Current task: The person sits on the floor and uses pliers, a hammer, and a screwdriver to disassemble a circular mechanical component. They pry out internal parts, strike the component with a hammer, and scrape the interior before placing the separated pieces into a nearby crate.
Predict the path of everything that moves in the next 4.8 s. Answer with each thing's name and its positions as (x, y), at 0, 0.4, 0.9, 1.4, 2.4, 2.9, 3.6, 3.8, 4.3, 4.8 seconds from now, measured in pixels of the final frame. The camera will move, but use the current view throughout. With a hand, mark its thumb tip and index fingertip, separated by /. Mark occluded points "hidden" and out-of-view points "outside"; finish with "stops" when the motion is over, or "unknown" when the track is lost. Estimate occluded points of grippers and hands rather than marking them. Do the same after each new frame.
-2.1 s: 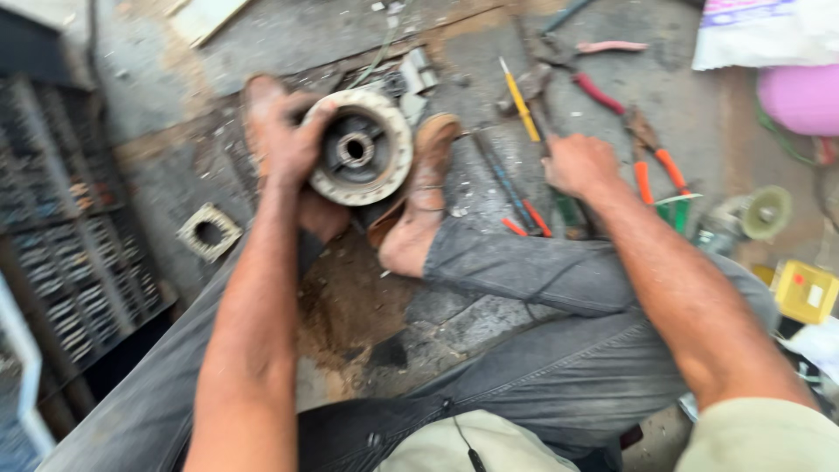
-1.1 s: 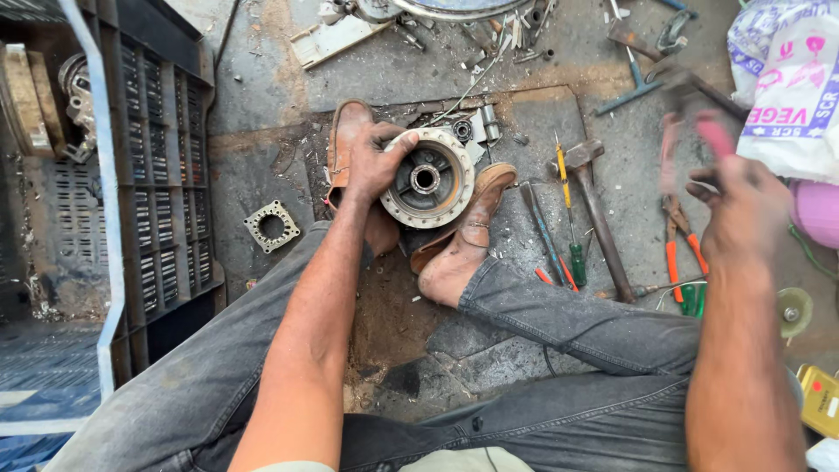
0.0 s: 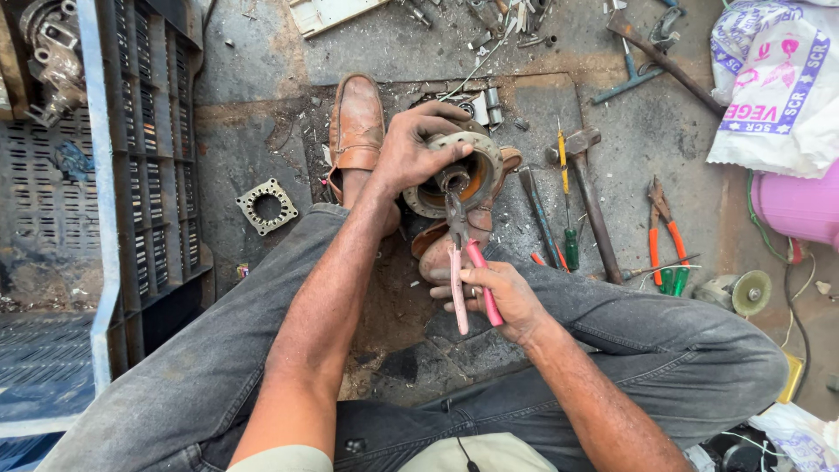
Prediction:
round metal wheel hub: (452, 173) (458, 171) (467, 172) (465, 184) (463, 188) (460, 190) (425, 188) (428, 198) (416, 203) (397, 201)
pink-handled pliers: (465, 260) (486, 255) (475, 269) (458, 276) (447, 277) (451, 275) (432, 271) (426, 279) (476, 248) (489, 226)
left hand: (467, 149)/(465, 131) (482, 167)/(481, 149) (505, 177)/(472, 140) (485, 184)/(477, 142) (474, 195)/(456, 156) (464, 194)/(453, 155) (441, 164)/(417, 140) (450, 176)/(421, 147) (439, 162)/(389, 149) (387, 153)/(355, 166)
right hand: (467, 269)/(445, 267) (490, 253)/(470, 260) (462, 264)/(459, 274) (445, 273)/(446, 273) (435, 278)/(436, 280) (434, 281)/(444, 283) (439, 268)/(423, 269) (430, 276)/(408, 283) (547, 197)/(489, 213) (594, 209)/(515, 200)

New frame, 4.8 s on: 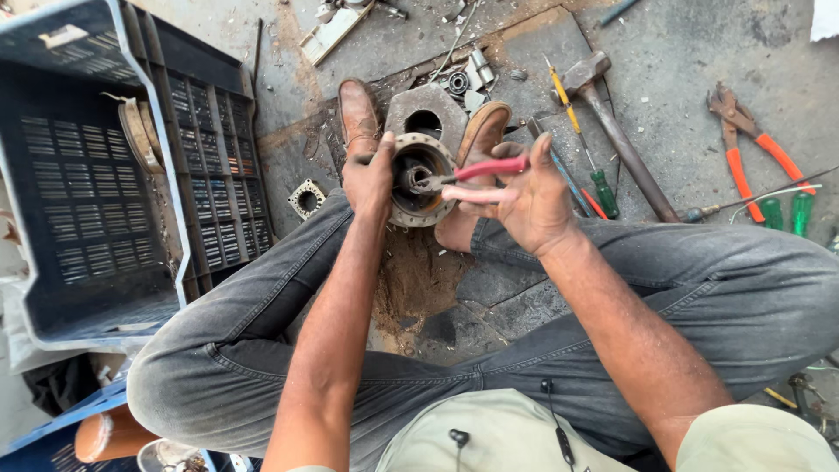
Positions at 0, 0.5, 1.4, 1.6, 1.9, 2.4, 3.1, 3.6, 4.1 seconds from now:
round metal wheel hub: (417, 180) (425, 181) (425, 193) stops
pink-handled pliers: (469, 181) (444, 155) (448, 143) (442, 146) (439, 151) (441, 151) (443, 147) (452, 142) (457, 145)
left hand: (391, 139)/(378, 157) (389, 142)/(380, 156) (401, 162)/(387, 175) (403, 161)/(388, 172) (402, 158)/(383, 166) (402, 157)/(390, 172) stops
right hand: (549, 137)/(492, 151) (442, 139)/(472, 95) (454, 97)/(455, 107) (446, 103)/(449, 108) (446, 120)/(451, 115) (443, 125)/(453, 102) (460, 97)/(457, 104) (465, 85)/(470, 102) (473, 103)/(466, 98)

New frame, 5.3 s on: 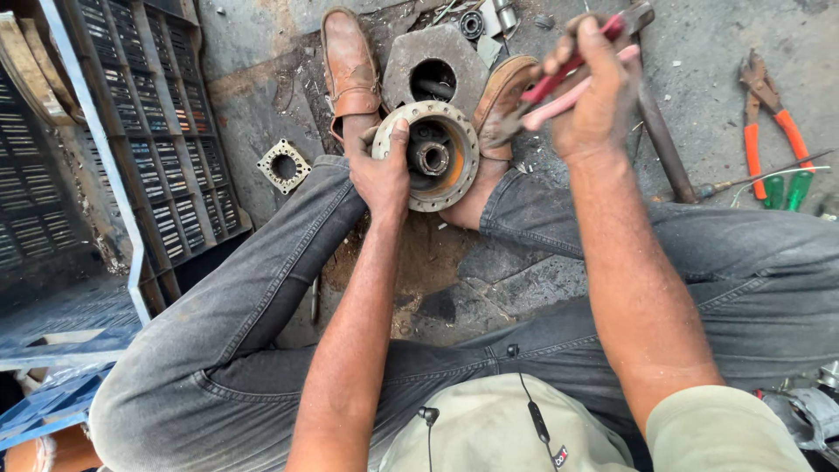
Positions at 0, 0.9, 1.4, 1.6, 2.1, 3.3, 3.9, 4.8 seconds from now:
round metal wheel hub: (427, 156) (426, 143) (422, 120) (431, 105) (414, 94) (432, 69) stops
pink-handled pliers: (557, 92) (650, 74) (663, 75) stops
blue-grey steel chisel: (575, 132) (575, 132) (575, 132) (573, 122) (561, 115) (501, 218) (493, 196) (457, 182)
left hand: (402, 123)/(380, 130) (403, 111)/(377, 107) (419, 82)/(400, 65) (437, 65)/(416, 50) (427, 59)/(426, 36) (414, 77)/(423, 20) (396, 74)/(424, 23) (472, 163)/(479, 153)
right hand: (590, 26)/(578, 30) (618, 97)/(656, 50) (571, 144)/(601, 130) (577, 146)/(587, 138) (557, 158)/(569, 152) (480, 208)/(481, 187) (469, 188)/(469, 174) (480, 180)/(474, 153)

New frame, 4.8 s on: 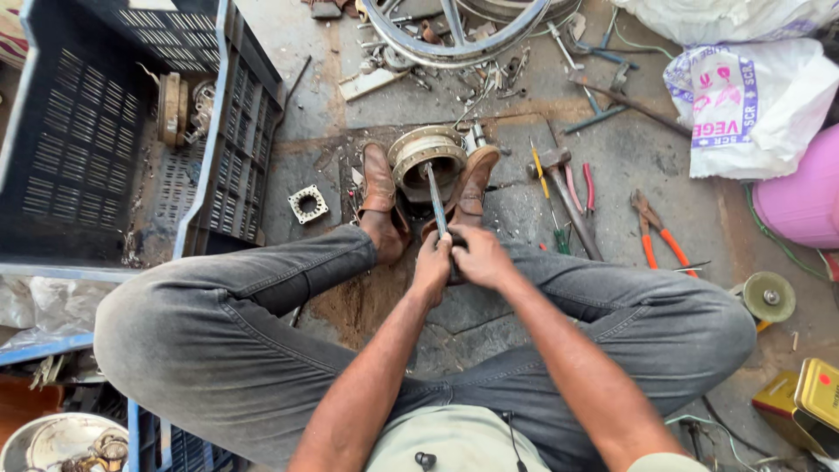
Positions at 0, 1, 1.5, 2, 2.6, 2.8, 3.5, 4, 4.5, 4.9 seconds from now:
short sledge hammer: (568, 201) (563, 201) (570, 195) (635, 124) (556, 166) (511, 151) (518, 70) (561, 156) (537, 169) (492, 147)
blue-grey steel chisel: (437, 203) (411, 166) (408, 159) (414, 151) (425, 149) (427, 148) (440, 138) (420, 137) (414, 141) (418, 150)
left hand: (449, 236)/(455, 233) (423, 174)/(420, 165) (422, 167)/(409, 154) (422, 161)/(411, 135) (435, 163)/(435, 132) (435, 161)/(436, 134) (448, 163)/(450, 143) (431, 150)/(433, 132) (432, 149)/(423, 135) (432, 157)/(431, 141)
right hand: (454, 246)/(451, 228) (572, 233)/(581, 220) (574, 214)/(579, 208) (625, 179)/(642, 173) (548, 209)/(571, 154) (521, 202)/(524, 132) (519, 151)/(502, 103) (573, 182)/(571, 132) (552, 200)/(550, 156) (523, 188)/(516, 131)

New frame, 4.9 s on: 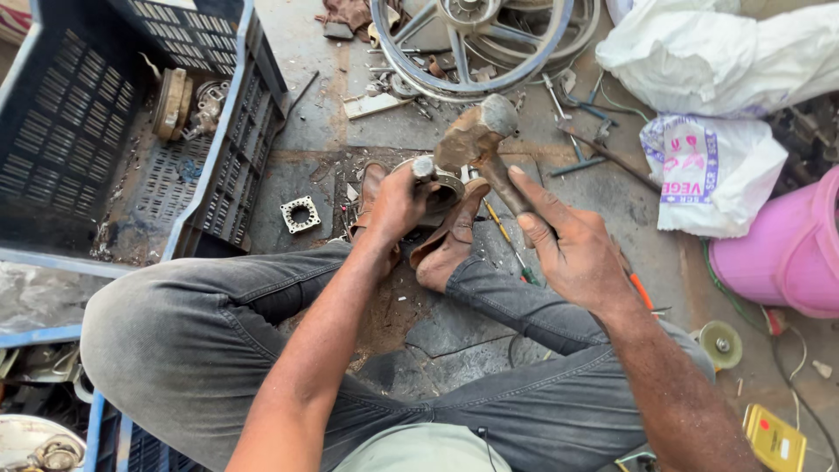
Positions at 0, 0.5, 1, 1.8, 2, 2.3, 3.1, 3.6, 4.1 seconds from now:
round metal wheel hub: (433, 190) (433, 190) (433, 190) (433, 190) (433, 190) (433, 190) (433, 190) (433, 190) (460, 119)
short sledge hammer: (501, 184) (540, 111) (493, 252) (586, 242) (590, 247) (580, 253) (571, 245) stops
blue-grey steel chisel: (422, 176) (437, 173) (438, 220) (399, 322) (395, 327) (387, 330) (522, 202) (558, 238) (563, 232)
left hand: (430, 183)/(431, 168) (441, 185)/(443, 157) (440, 162)/(442, 163) (409, 295)/(403, 285) (402, 303)/(392, 294) (393, 299)/(380, 293) (474, 190)/(459, 189) (418, 170)/(395, 147) (417, 142)/(400, 152)
right hand: (522, 224)/(521, 171) (574, 181)/(565, 116) (513, 248)/(514, 206) (571, 223)/(571, 229) (574, 229)/(575, 235) (570, 239)/(585, 243) (515, 234)/(514, 235) (551, 256)/(566, 259) (566, 264)/(584, 264)

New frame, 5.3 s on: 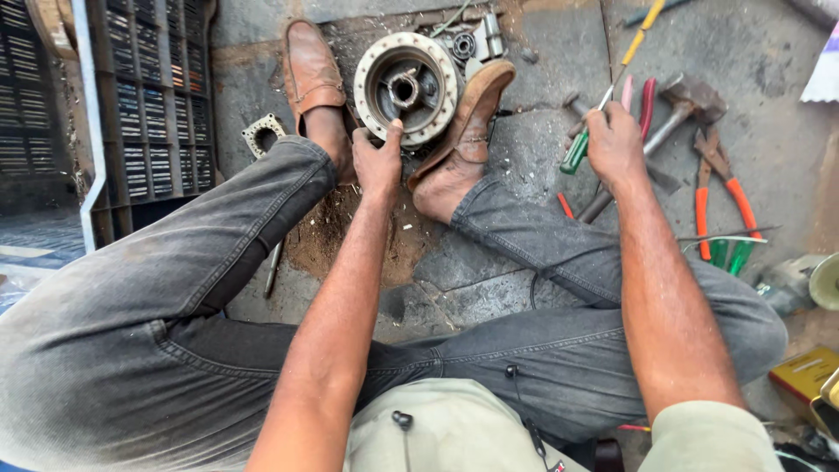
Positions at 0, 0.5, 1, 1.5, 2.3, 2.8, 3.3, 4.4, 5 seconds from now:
green-handled screwdriver with yellow shaft: (613, 85) (521, 116) (484, 121) (441, 100) (438, 87) (472, 89) (407, 94) (488, 99) (351, 75)
left hand: (398, 119)/(363, 126) (403, 120)/(373, 115) (411, 117)/(385, 116) (419, 114)/(388, 112) (426, 113)/(394, 110) (427, 113)/(399, 112) (426, 114)/(399, 112) (424, 104)/(382, 99) (424, 110)/(391, 108)
right hand: (593, 110)/(590, 123) (589, 163)/(585, 125) (574, 155)/(562, 131) (579, 108)/(546, 93) (589, 83)/(559, 70) (604, 79)/(582, 80) (558, 96)/(528, 76) (605, 104)/(575, 95) (477, 33)/(478, 27)

